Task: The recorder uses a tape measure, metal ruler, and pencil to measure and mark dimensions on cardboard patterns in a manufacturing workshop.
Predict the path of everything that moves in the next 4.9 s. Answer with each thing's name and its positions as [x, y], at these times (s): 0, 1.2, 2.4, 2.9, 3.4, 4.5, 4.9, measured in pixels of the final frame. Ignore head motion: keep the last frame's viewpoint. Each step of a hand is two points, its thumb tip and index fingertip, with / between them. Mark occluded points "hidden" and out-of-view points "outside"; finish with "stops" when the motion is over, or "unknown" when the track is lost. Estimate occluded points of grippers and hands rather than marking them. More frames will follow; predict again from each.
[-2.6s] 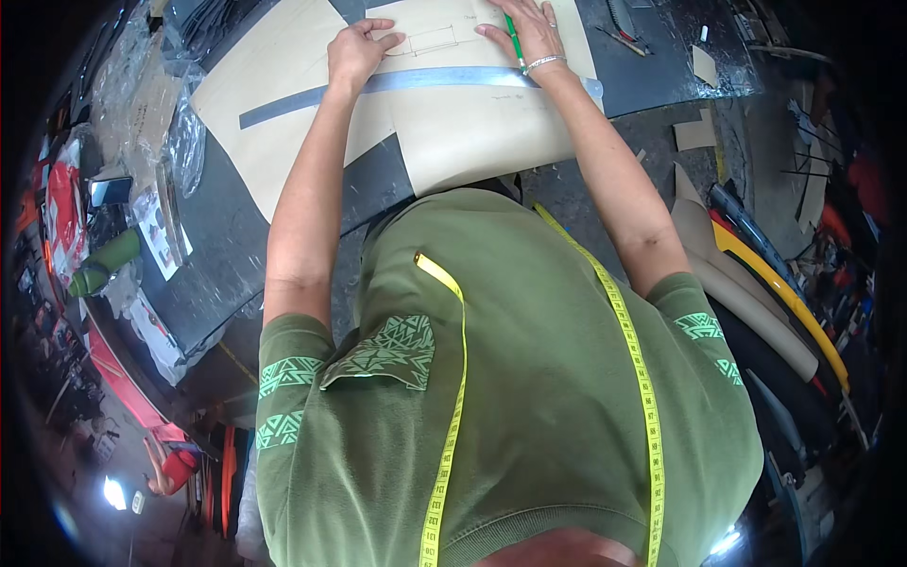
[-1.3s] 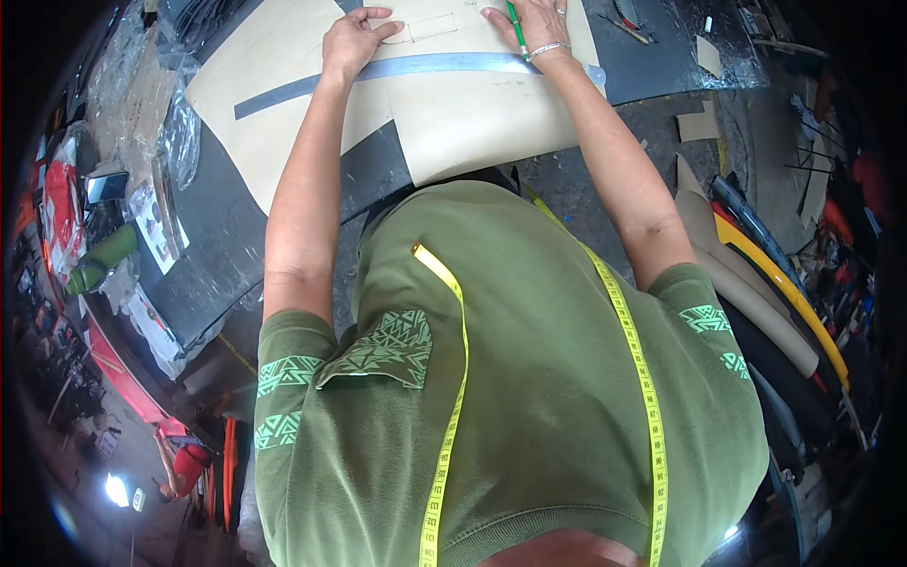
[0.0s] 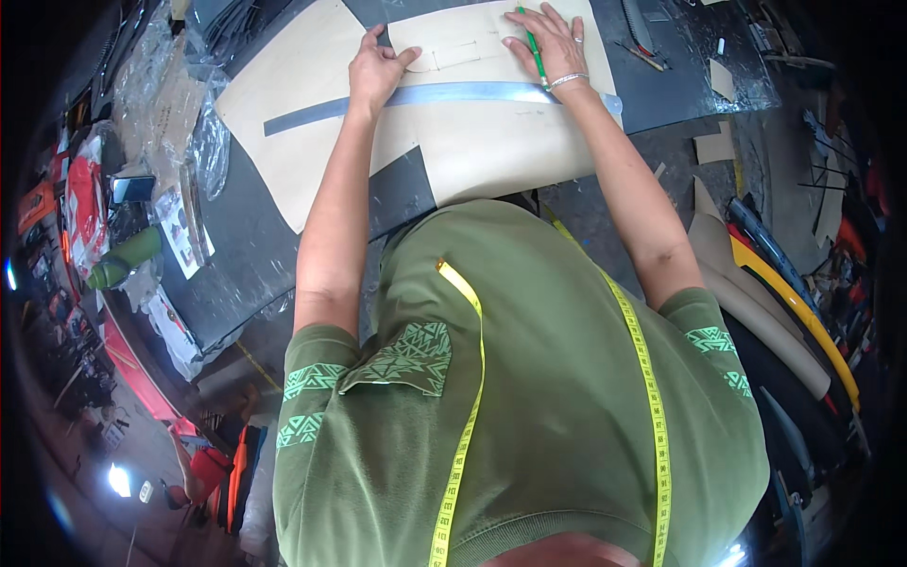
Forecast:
green pencil: [536, 52] [638, 4] [663, 9] [627, 232] [646, 169] [534, 76] [532, 81]
yellow tape measure: [642, 354] [642, 354] [642, 354] [651, 284] [632, 220] [501, 72] [502, 78]
narrow rounded cardboard template: [479, 40] outside hidden outside stops
left hand: [427, 53]/[383, 31] outside [614, 293]/[671, 269] [555, 217]/[546, 207] [463, 171]/[465, 166] [476, 24]/[482, 18] [468, 23]/[478, 21]
right hand: [517, 43]/[516, 18] [651, 25]/[661, 29] [674, 38]/[670, 31] [636, 251]/[640, 252] [643, 193]/[636, 195] [517, 97]/[531, 97] [517, 100]/[527, 111]

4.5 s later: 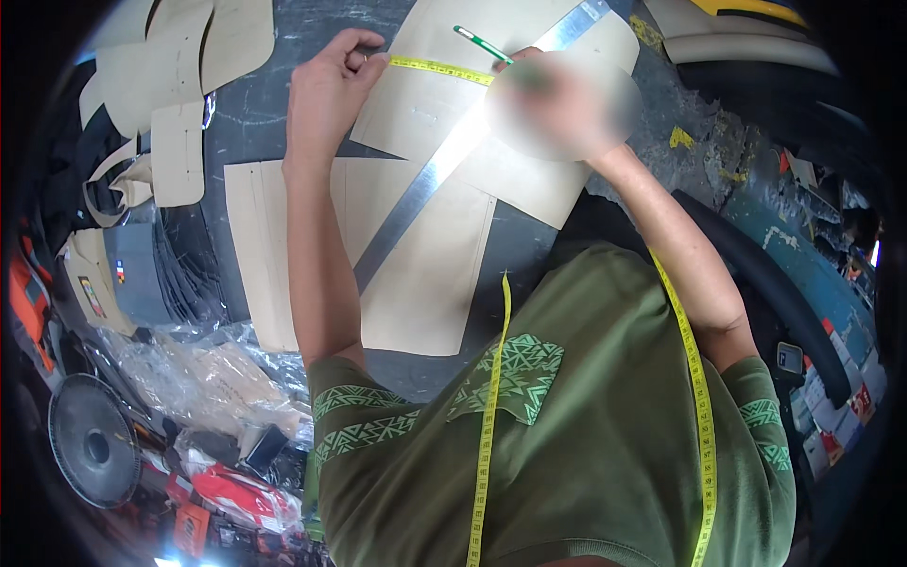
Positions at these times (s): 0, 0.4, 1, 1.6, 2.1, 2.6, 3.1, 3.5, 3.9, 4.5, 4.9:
green pencil: [492, 50] [495, 55] [482, 74] [487, 67] [490, 69] [487, 68] [487, 68] [488, 66] [494, 67] [500, 62] [505, 97]
yellow tape measure: [442, 69] [450, 72] [441, 70] [441, 69] [440, 69] [439, 68] [440, 67] [440, 65] [444, 63] [454, 61] [460, 100]
left hand: [385, 58]/[379, 47] [380, 65]/[380, 53] [382, 46]/[373, 44] [383, 44]/[373, 40] [386, 42]/[374, 41] [380, 43]/[370, 41] [381, 42]/[370, 40] [382, 43]/[373, 41] [388, 41]/[377, 39] [396, 40]/[381, 39] [382, 107]/[375, 106]
right hand: [504, 83]/[508, 70] [509, 87]/[520, 84] [497, 97]/[520, 101] [498, 99]/[520, 102] [499, 99]/[522, 104] [497, 99]/[521, 104] [499, 100]/[521, 106] [500, 96]/[525, 102] [505, 95]/[528, 102] [509, 95]/[536, 99] [518, 114]/[545, 121]

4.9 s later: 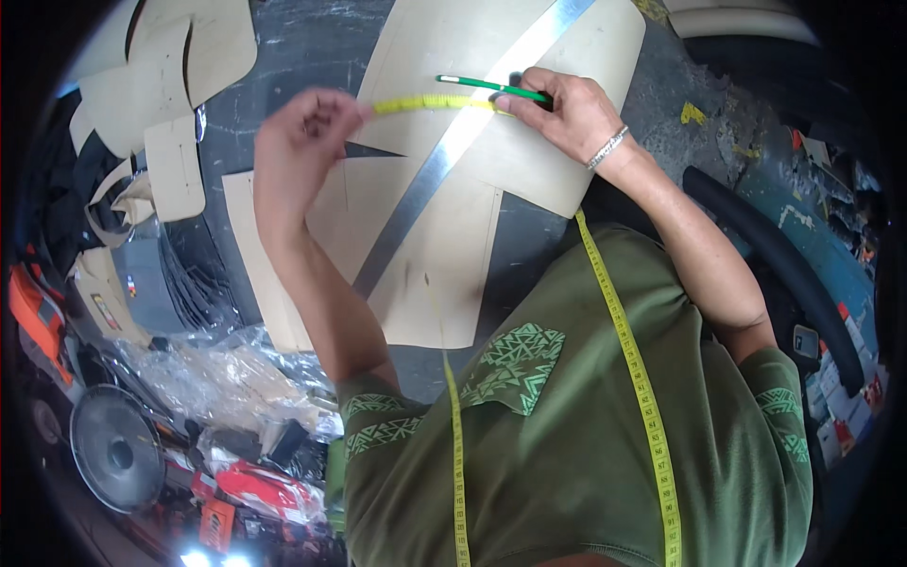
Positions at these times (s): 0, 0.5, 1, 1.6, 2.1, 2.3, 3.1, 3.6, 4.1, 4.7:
green pencil: [493, 86] [505, 14] [406, 65] [420, 51] [423, 54] [424, 56] [415, 63] [380, 60] outside hidden
long metal ruler: [448, 149] [448, 149] [423, 188] [420, 161] [413, 165] [406, 166] [395, 172] [399, 167] [426, 232] [438, 220]
yellow tape measure: [432, 102] [552, 53] [552, 53] [552, 53] [552, 53] [552, 53] [552, 53] [552, 53] [637, 15] [350, 30]
left hand: [366, 109]/[360, 109] [466, 199]/[447, 190] [448, 150]/[386, 208] [442, 122]/[393, 223] [438, 116]/[392, 223] [427, 114]/[384, 221] [425, 115]/[377, 219] [417, 118]/[376, 223] [419, 147]/[388, 179] [503, 207]/[491, 202]
right hand: [508, 103]/[538, 108] [524, 46]/[522, 47] [388, 95]/[375, 100] [419, 80]/[406, 79] [420, 82]/[408, 79] [423, 81]/[410, 80] [418, 91]/[403, 93] [389, 90]/[384, 89] outside/[568, 35] unknown

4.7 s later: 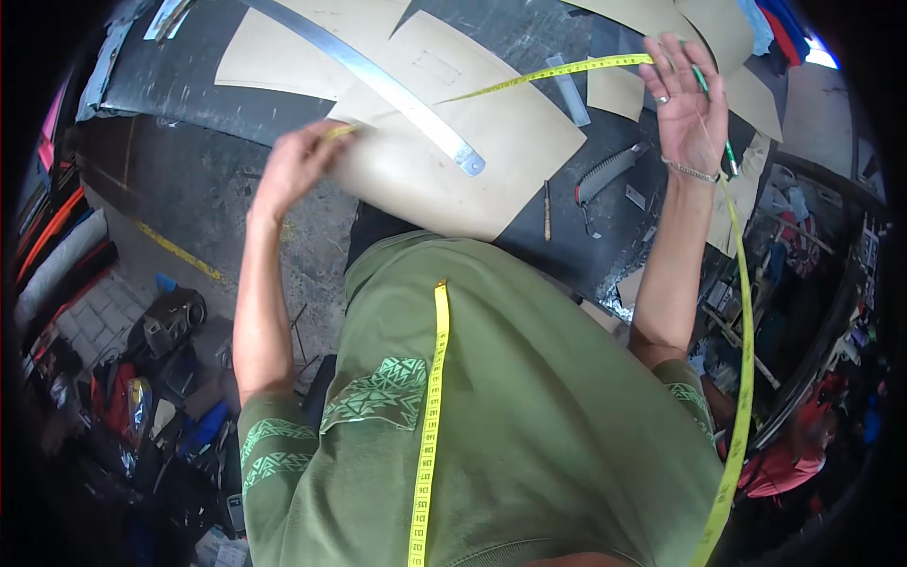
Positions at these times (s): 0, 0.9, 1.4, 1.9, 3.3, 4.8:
green pencil: [713, 111] [539, 81] [518, 83] [519, 76] [511, 74] [490, 69]
yellow tape measure: [567, 68] [470, 82] [466, 82] [477, 86] [464, 77] [463, 96]
left hand: [354, 138]/[360, 131] [455, 105]/[455, 99] [445, 96]/[444, 99] [455, 112]/[446, 105] [449, 105]/[441, 107] [462, 117]/[454, 116]
right hand: [720, 77]/[682, 41] [491, 85]/[493, 75] [484, 72]/[489, 66] [490, 71]/[490, 61] [484, 61]/[495, 56] [460, 86]/[467, 80]

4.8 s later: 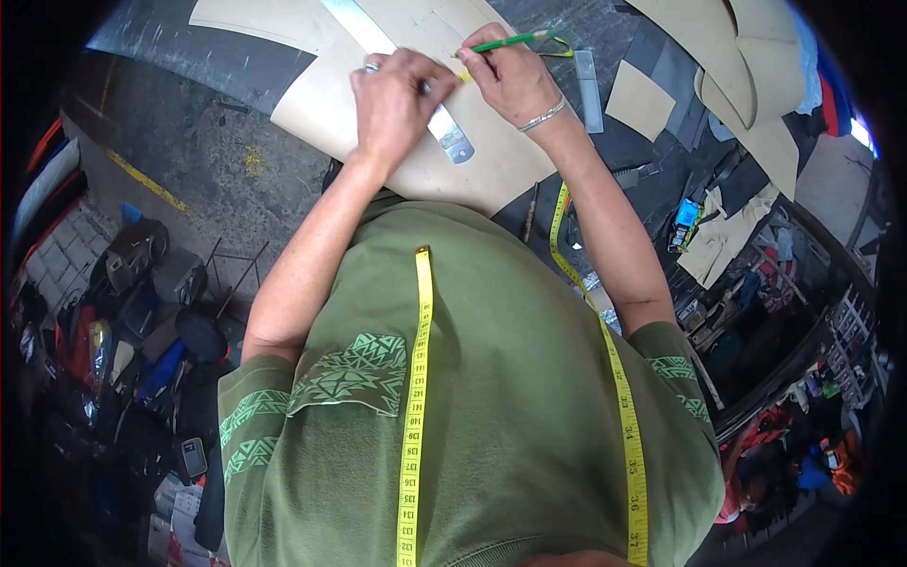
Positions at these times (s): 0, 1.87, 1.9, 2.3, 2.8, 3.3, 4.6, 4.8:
green pencil: [506, 43] [503, 84] [497, 76] [515, 52] [514, 86] [677, 338] [504, 274] [504, 280]
long metal ruler: [371, 38] [400, 24] [400, 25] [390, 18] [350, 12] outside outside outside
yellow tape measure: [466, 75] [540, 31] [540, 31] [540, 31] [488, 81] [629, 381] [379, 519] [379, 519]
cardboard panel with drawn rectangle: [428, 96] [428, 96] [428, 96] [428, 96] [428, 96] [428, 96] [485, 131] [484, 132]
left hand: [460, 89]/[451, 86] [444, 73]/[374, 4] [444, 73]/[374, 4] [446, 69]/[377, 3] [416, 71]/[353, 7] [376, 46]/outside [383, 37]/outside [377, 33]/outside
right hand: [466, 55]/[475, 49] [472, 73]/[476, 65] [466, 66]/[471, 58] [477, 48]/[481, 39] [526, 69]/[500, 45] [720, 270]/[743, 269] [526, 251]/[529, 263] [532, 268]/[540, 277]

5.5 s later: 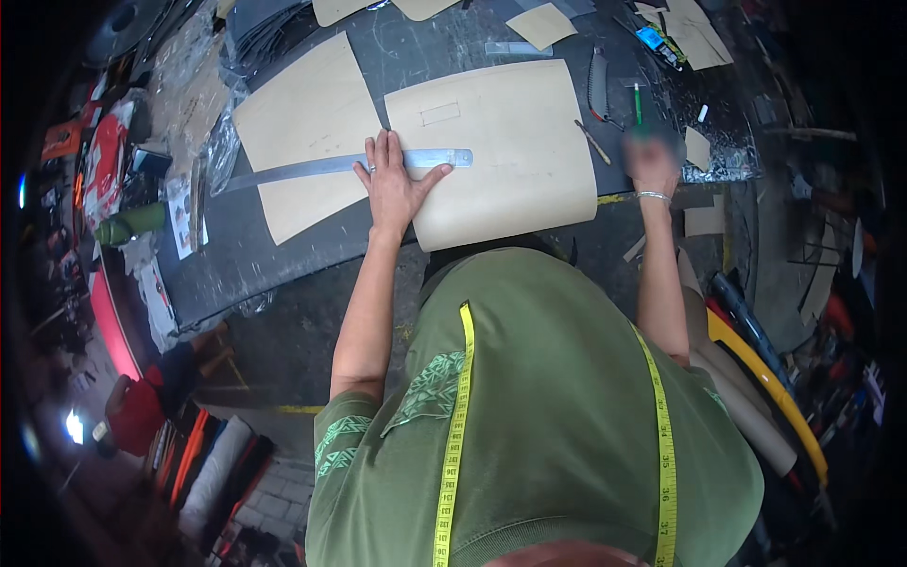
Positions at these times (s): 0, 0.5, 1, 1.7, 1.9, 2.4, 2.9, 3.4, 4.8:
long metal ruler: [340, 164] [339, 167] [340, 168] [340, 168] [340, 168] [340, 168] [340, 168] [340, 168] [290, 190]
cardboard panel with drawn rectangle: [493, 150] [493, 150] [492, 152] [497, 152] [502, 153] [497, 152] [498, 155] [460, 157] [400, 156]
plain tapered cardboard panel: [309, 135] [309, 135] [309, 135] [309, 133] [307, 134] [298, 139] [298, 139] [298, 139] [284, 150]
left hand: [452, 170]/[392, 136] [445, 157]/[392, 134] [424, 126]/[398, 104] [383, 84]/[375, 70] [367, 80]/[361, 69] [376, 124]/[369, 110] [424, 127]/[384, 105] [376, 129]/[364, 138] [233, 131]/[227, 134]
right hand: [634, 137]/[648, 156] [631, 143]/[643, 141] [586, 140]/[590, 131] [515, 165]/[517, 157] [519, 161]/[523, 159] [547, 160]/[555, 155] [581, 180]/[600, 157] [552, 169]/[564, 136] [392, 208]/[409, 194]

